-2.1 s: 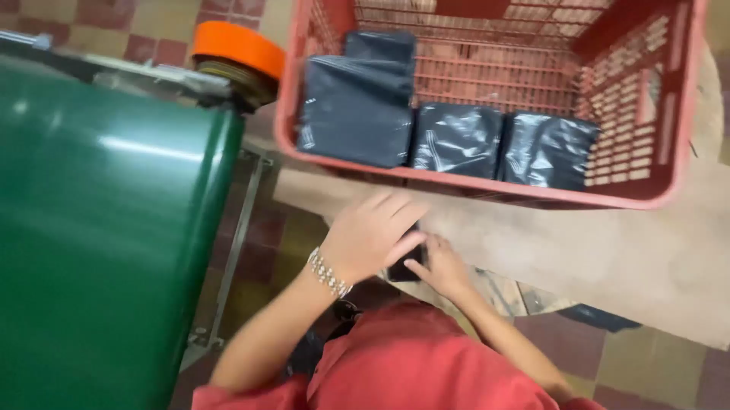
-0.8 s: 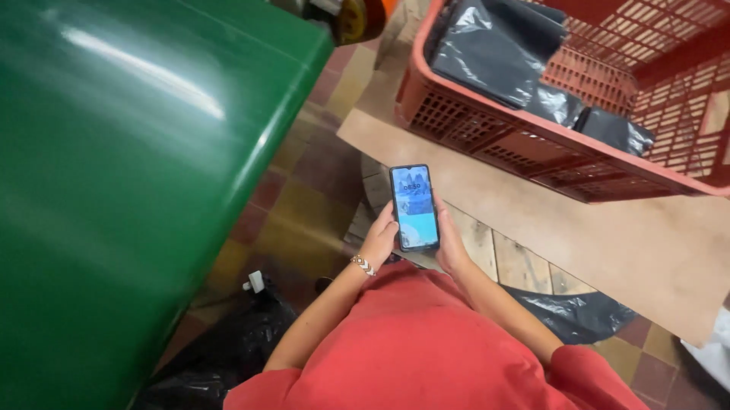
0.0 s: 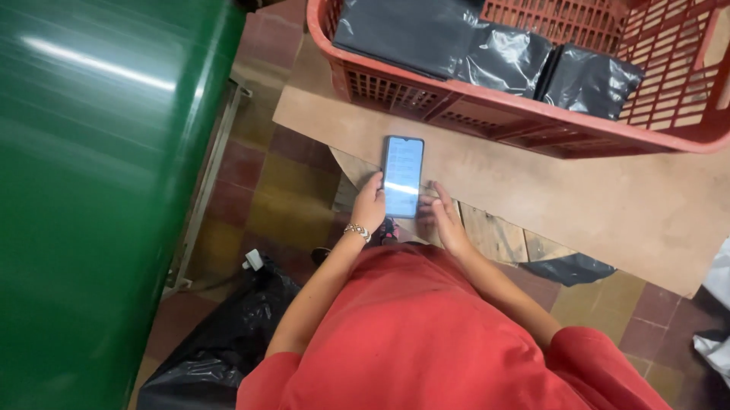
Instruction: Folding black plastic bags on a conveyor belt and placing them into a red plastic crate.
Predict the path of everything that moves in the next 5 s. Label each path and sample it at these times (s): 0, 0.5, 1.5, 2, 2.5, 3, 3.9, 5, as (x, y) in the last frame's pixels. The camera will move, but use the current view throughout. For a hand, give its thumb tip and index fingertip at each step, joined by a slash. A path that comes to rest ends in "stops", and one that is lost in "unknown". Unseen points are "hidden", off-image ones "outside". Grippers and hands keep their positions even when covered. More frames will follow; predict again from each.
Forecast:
smartphone: (403, 177) (401, 177) (401, 177) (401, 173) (384, 168) stops
black plastic bag: hidden hidden (19, 139) (19, 139) (2, 125) (24, 131) outside (44, 153)
left hand: (382, 191)/(381, 173) (315, 241)/(316, 228) (109, 266)/(92, 256) (129, 261)/(100, 235) (130, 240)/(102, 221) (131, 221)/(100, 218) (70, 300)/(76, 287) outside
right hand: (437, 199)/(436, 182) (411, 216)/(405, 202) (256, 264)/(251, 257) (399, 209)/(394, 188) (153, 128)/(178, 118) (141, 115)/(133, 102) (155, 188)/(135, 157) outside

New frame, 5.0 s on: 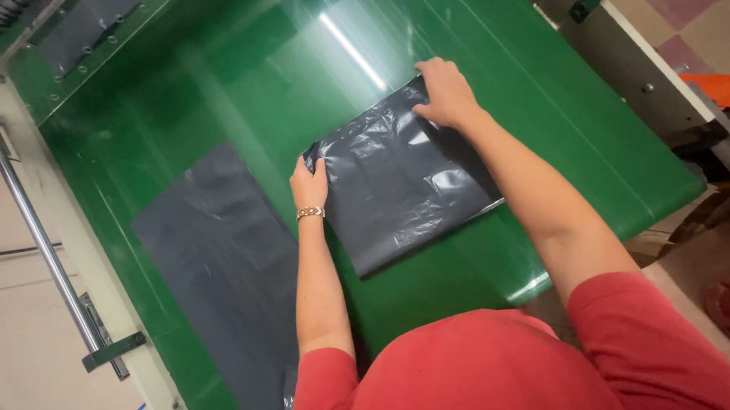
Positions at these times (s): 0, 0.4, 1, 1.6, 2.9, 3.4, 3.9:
black plastic bag: (405, 180) (390, 176) (400, 206) (433, 222) (442, 192) stops
black plastic bag: (222, 273) (222, 273) (222, 273) (222, 273) (256, 261) (263, 267) (261, 272)
left hand: (323, 158)/(308, 155) (333, 175)/(361, 174) (332, 220)/(317, 214) (437, 252)/(419, 252) (308, 354)/(292, 352) (298, 345)/(294, 341) (323, 380)/(307, 362)
right hand: (416, 110)/(418, 67) (408, 100)/(400, 90) (474, 200)/(466, 198) (437, 271)/(416, 259) (337, 307)/(332, 293) (338, 335)/(323, 309) (331, 321)/(335, 297)

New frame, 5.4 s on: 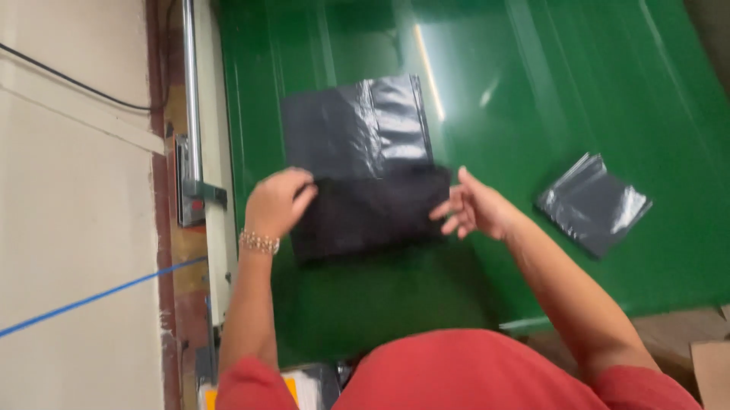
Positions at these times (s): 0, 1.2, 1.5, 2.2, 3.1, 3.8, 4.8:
black plastic bag: (363, 171) (355, 163) (362, 165) (398, 189) (610, 195) (618, 223) outside
left hand: (312, 188)/(312, 180) (260, 139)/(300, 144) (324, 210)/(312, 185) (355, 170)/(362, 191) (570, 174)/(549, 170) (587, 197)/(582, 182) outside
right hand: (462, 170)/(436, 204) (409, 165)/(399, 167) (414, 172)/(407, 178) (413, 215)/(405, 218) (619, 209)/(675, 188) (617, 227)/(702, 192) outside

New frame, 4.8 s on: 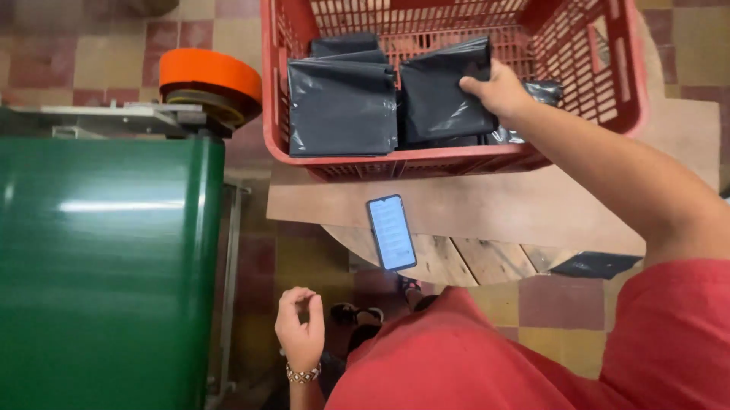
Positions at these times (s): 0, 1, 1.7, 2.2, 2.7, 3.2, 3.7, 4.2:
black plastic bag: (445, 91) (439, 124) (439, 124) (439, 124) (439, 124) hidden hidden hidden
black plastic bag: hidden hidden hidden hidden (67, 290) (67, 290) (65, 296) (46, 293)
left hand: (312, 295)/(308, 290) (366, 251)/(375, 238) (360, 322)/(366, 312) (360, 327)/(356, 330) (352, 341)/(348, 348) (242, 405)/(241, 406) (183, 360)/(137, 357) (175, 335)/(141, 343)

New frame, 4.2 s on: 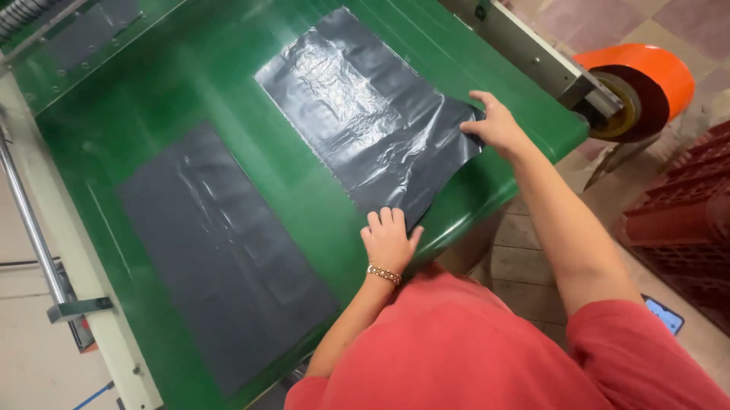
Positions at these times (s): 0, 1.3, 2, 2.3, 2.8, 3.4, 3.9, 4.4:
black plastic bag: (365, 120) (361, 137) (363, 141) (369, 128) (363, 143) (394, 148) (389, 130) (389, 130)
left hand: (420, 236)/(396, 216) (304, 103)/(285, 99) (288, 160)/(304, 154) (334, 149)/(313, 129) (358, 187)/(336, 163) (354, 144)/(359, 159) (361, 150)/(344, 148) (325, 321)/(288, 294)
right hand: (459, 131)/(469, 101) (362, 81)/(359, 50) (409, 125)/(409, 121) (389, 133)/(391, 118) (380, 118)/(382, 86) (417, 163)/(413, 166) (429, 144)/(431, 138) (316, 255)/(306, 248)

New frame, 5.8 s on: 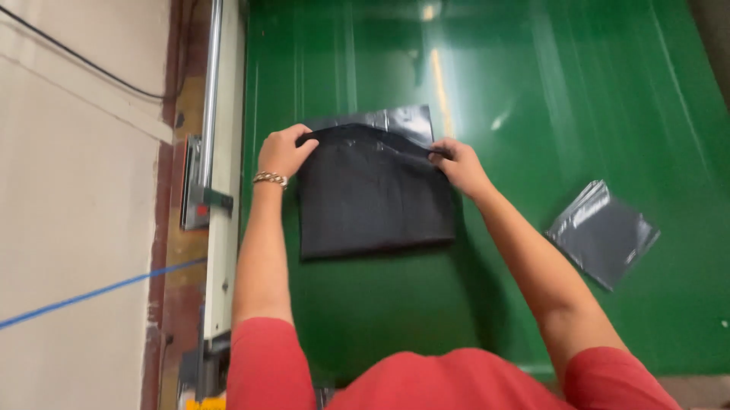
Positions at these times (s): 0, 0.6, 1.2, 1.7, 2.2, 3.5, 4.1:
black plastic bag: (374, 184) (377, 185) (368, 208) (371, 206) (394, 229) (592, 223) (572, 227)
left hand: (315, 145)/(312, 139) (343, 138)/(333, 133) (283, 184)/(301, 183) (328, 245)/(326, 234) (378, 288)/(363, 284) (593, 205)/(578, 200) (574, 213)/(567, 202)
right hand: (430, 161)/(428, 154) (406, 129)/(413, 116) (422, 219)/(416, 219) (422, 227)/(423, 235) (382, 286)/(372, 271) (643, 242)/(702, 232) (607, 240)/(683, 218)

